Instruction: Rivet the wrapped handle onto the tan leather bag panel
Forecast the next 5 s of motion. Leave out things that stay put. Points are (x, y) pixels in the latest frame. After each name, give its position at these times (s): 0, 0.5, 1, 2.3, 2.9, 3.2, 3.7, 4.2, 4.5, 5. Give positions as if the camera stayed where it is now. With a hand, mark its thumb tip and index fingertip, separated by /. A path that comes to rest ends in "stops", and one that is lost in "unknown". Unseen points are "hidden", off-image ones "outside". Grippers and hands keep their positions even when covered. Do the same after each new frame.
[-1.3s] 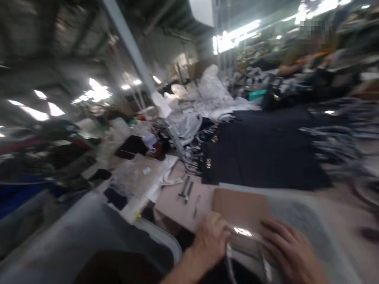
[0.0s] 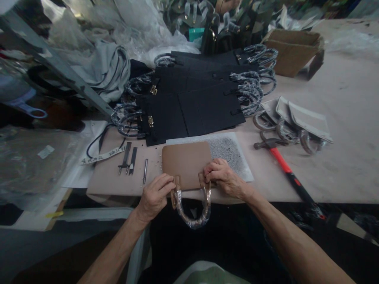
tan leather bag panel with wrapped handle: (187, 167) (187, 167) (190, 164) (194, 164) (191, 165) (189, 164) (188, 165) (192, 164) (195, 164) (200, 170)
flat dark metal punch: (133, 160) (133, 160) (133, 160) (133, 160) (133, 160) (133, 160) (128, 152) (171, 167) (179, 166) (181, 173)
left hand: (164, 186)/(176, 187) (168, 191)/(179, 186) (177, 190)/(187, 186) (174, 189)/(183, 184) (137, 183)/(144, 174) (134, 159)/(130, 159) (131, 157)/(129, 160) (174, 167)/(169, 163) (184, 167)/(177, 163) (186, 175)/(182, 172)
right hand: (212, 178)/(209, 185) (212, 180)/(205, 184) (201, 186)/(200, 173) (231, 158)/(236, 150) (213, 164)/(213, 153) (196, 177)/(193, 168) (200, 177)/(194, 170) (216, 172)/(212, 164) (228, 194)/(225, 192) (209, 196)/(204, 194)

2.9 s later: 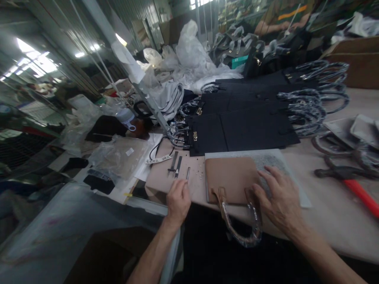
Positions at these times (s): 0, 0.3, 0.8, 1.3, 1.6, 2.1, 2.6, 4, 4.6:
tan leather bag panel with wrapped handle: (233, 181) (230, 180) (229, 181) (234, 180) (237, 180) (242, 187) (244, 191) (241, 192) (239, 192)
flat dark metal punch: (178, 166) (178, 166) (178, 160) (216, 177) (223, 178) (225, 186) (225, 187) (226, 195) (225, 200)
left hand: (184, 186)/(189, 180) (180, 167)/(177, 166) (178, 165)/(176, 167) (218, 178)/(212, 174) (227, 181)/(219, 177) (229, 189)/(224, 186) (231, 189)/(222, 185) (231, 200)/(226, 195) (228, 205)/(228, 201)
right hand: (257, 184)/(258, 173) (238, 194)/(234, 184) (241, 195)/(236, 187) (261, 193)/(257, 184) (277, 222)/(273, 220) (253, 218)/(246, 214) (238, 211)/(232, 227) (240, 216)/(236, 232) (238, 216)/(236, 232)

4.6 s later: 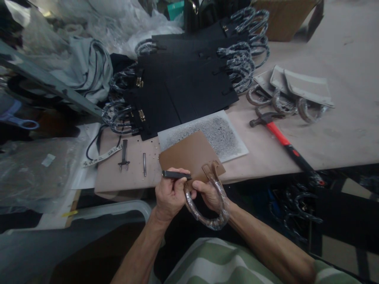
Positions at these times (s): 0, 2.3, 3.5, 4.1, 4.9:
flat dark metal punch: (176, 175) hidden (182, 166) stops
claw hammer with red and black handle: (285, 144) (293, 146) (244, 160) (266, 160) (272, 142)
right hand: (193, 183)/(194, 197) (292, 157)/(294, 151) (247, 167)/(261, 180) (253, 178)/(258, 187) (265, 141)/(269, 154)

